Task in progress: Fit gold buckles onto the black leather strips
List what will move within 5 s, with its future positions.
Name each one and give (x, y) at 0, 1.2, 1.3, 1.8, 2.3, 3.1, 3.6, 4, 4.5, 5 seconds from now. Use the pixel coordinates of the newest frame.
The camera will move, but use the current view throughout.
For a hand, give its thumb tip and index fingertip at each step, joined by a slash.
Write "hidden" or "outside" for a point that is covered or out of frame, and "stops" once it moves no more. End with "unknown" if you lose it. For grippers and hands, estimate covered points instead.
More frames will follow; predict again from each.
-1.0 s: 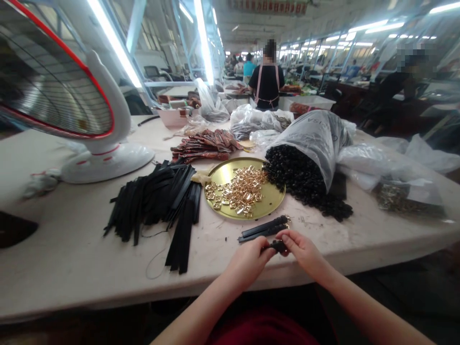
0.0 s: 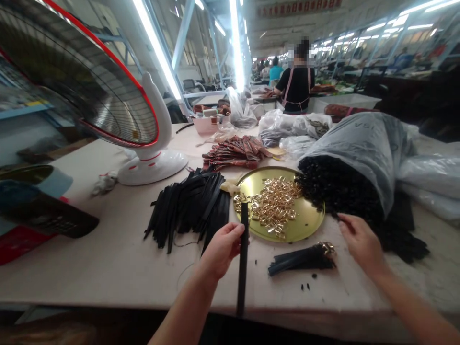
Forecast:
black leather strip: (244, 257) (311, 259) (310, 260) (319, 276) (319, 275) (316, 296) (329, 300) (299, 274) (289, 284) (280, 274)
gold buckle: hidden hidden hidden hidden hidden hidden hidden hidden (289, 215) (308, 221)
small black keeper loop: (336, 217) (334, 240) (330, 242) (334, 270) (327, 270) (326, 279) (333, 273) hidden hidden hidden
left hand: (244, 227)/(243, 234) (313, 256)/(311, 259) (312, 258)/(309, 263) (318, 283)/(316, 289) (315, 279)/(314, 288) (329, 284)/(331, 264) (338, 281)/(340, 270) (311, 256)/(307, 260) (299, 264)/(294, 272) (298, 247)/(293, 247)
right hand: (341, 224)/(338, 215) (344, 239)/(333, 239) (339, 247)/(330, 249) (337, 268)/(338, 281) (332, 271)/(326, 261) (327, 259)/(324, 257) (327, 254)/(324, 256) (355, 217)/(352, 215) (291, 213)/(290, 207) (309, 219)/(305, 222)

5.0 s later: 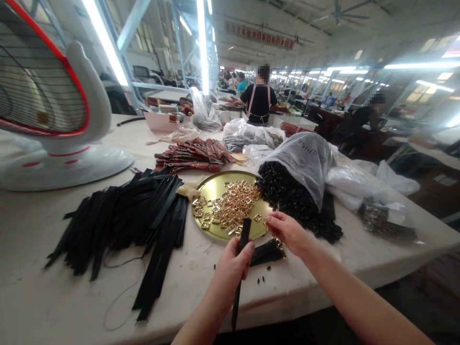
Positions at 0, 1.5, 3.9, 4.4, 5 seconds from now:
black leather strip: (239, 273) (253, 271) (275, 265) (266, 289) (260, 275)
gold buckle: (266, 220) (269, 255) (285, 259) (278, 254) (272, 253)
left hand: (256, 243)/(252, 245) (272, 264)/(267, 267) (287, 270)/(282, 283) (282, 261)/(281, 269) (278, 258)/(275, 265)
right hand: (266, 218)/(263, 221) (273, 257)/(270, 263) (285, 270)/(283, 277) (280, 256)/(277, 262) (274, 252)/(271, 256)

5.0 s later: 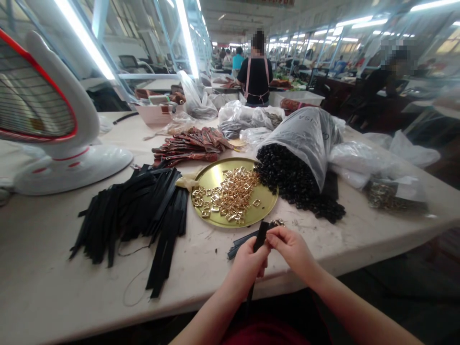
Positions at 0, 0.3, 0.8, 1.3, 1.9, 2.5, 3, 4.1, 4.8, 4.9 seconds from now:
black leather strip: (255, 257) (247, 258) (263, 264) (261, 260) (254, 256) (258, 268) (259, 275) (266, 261) (264, 250) (262, 247)
gold buckle: (267, 237) (275, 228) (273, 255) (266, 255) (261, 251) (262, 261) (264, 254) (267, 254) (266, 244) (265, 241)
left hand: (272, 241)/(270, 247) (259, 242)/(262, 250) (265, 266)/(264, 280) (262, 266)/(265, 268) (266, 258)/(263, 258) (260, 254)/(262, 267) (263, 253)/(265, 267) (273, 262)/(269, 267) (269, 251)/(268, 260) (268, 248)/(267, 257)
right hand: (268, 236)/(266, 239) (276, 229)/(273, 231) (275, 251)/(275, 253) (268, 255)/(266, 251) (272, 248)/(273, 237) (268, 260)/(269, 256) (266, 259)/(272, 265) (271, 251)/(274, 257) (271, 247)/(272, 250) (270, 246)/(271, 248)

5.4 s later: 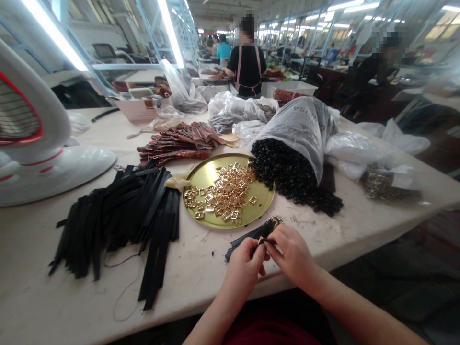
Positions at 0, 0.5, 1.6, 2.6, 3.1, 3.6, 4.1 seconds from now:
black leather strip: (259, 246) (270, 252) (259, 240) (264, 252) (272, 263) (275, 268) (283, 291)
gold buckle: (261, 241) (263, 249) (274, 222) (279, 236) (277, 253) (281, 258) hidden
left hand: (266, 246)/(264, 253) (273, 254)/(265, 253) (264, 237)/(263, 243) (268, 254)/(260, 245) (272, 256)/(266, 256) (275, 278)/(273, 265) (282, 293)/(281, 283)
right hand: (268, 243)/(269, 248) (281, 257)/(281, 269) (278, 226)/(281, 229) (287, 240)/(278, 255) (278, 266)/(278, 254) (280, 264)/(278, 255) (285, 284)/(284, 283)

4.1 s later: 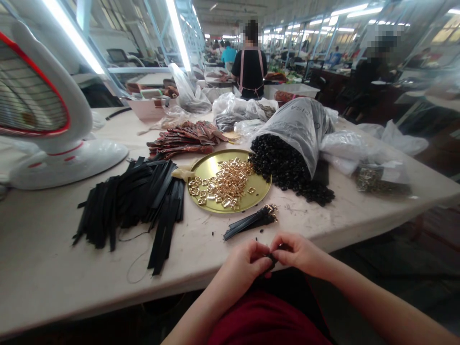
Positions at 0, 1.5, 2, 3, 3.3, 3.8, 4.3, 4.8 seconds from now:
black leather strip: (270, 259) (234, 251) (224, 246) (237, 212) stops
black leather strip: hidden hidden hidden (174, 245) (193, 234) (246, 250) (254, 235) (247, 241)
gold buckle: hidden (267, 236) (261, 236) (265, 207) (269, 207) (269, 207) hidden hidden
small black keeper loop: hidden hidden hidden hidden hidden (279, 189) (274, 199) (265, 203)
left hand: (269, 260)/(270, 255) (261, 241)/(257, 240) (257, 249)/(255, 237) (174, 217)/(170, 220) (203, 207)/(200, 212) (254, 222)/(248, 228) (261, 216)/(257, 221) (256, 218)/(251, 224)
right hand: (273, 254)/(272, 254) (265, 234)/(266, 237) (262, 233)/(265, 236) (261, 208)/(260, 198) (293, 186)/(290, 185) (283, 193)/(280, 193) (274, 202)/(275, 201) (268, 204)/(268, 203)

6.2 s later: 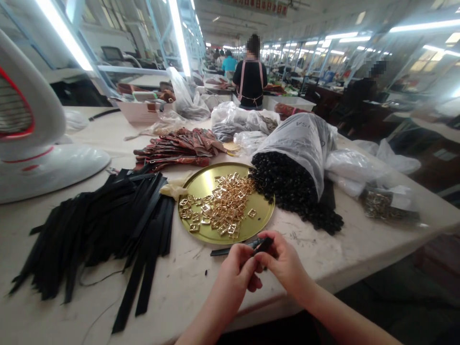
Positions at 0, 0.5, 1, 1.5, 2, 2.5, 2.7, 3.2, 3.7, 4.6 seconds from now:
black leather strip: (253, 259) (221, 283) (235, 302) (254, 316) (259, 267) (259, 272) (261, 273) (268, 284) (265, 282) (255, 251)
gold buckle: hidden (250, 218) (259, 255) (265, 269) (268, 261) (274, 248) (268, 262) (269, 277) (268, 277) (262, 243)
left hand: (258, 256)/(254, 254) (233, 244)/(232, 251) (262, 266)/(254, 261) (265, 271)/(268, 271) (269, 268)/(267, 274) (267, 274)/(269, 278) (273, 272)/(271, 273) (279, 287)/(274, 293) (275, 286)/(267, 298) (265, 249)/(261, 254)
right hand: (258, 256)/(258, 241) (250, 219)/(253, 215) (260, 262)/(264, 259) (272, 274)/(264, 265) (274, 260)/(267, 254) (277, 252)/(275, 250) (274, 263)/(273, 257) (279, 265)/(280, 272) (279, 279)/(278, 279) (289, 215)/(290, 216)

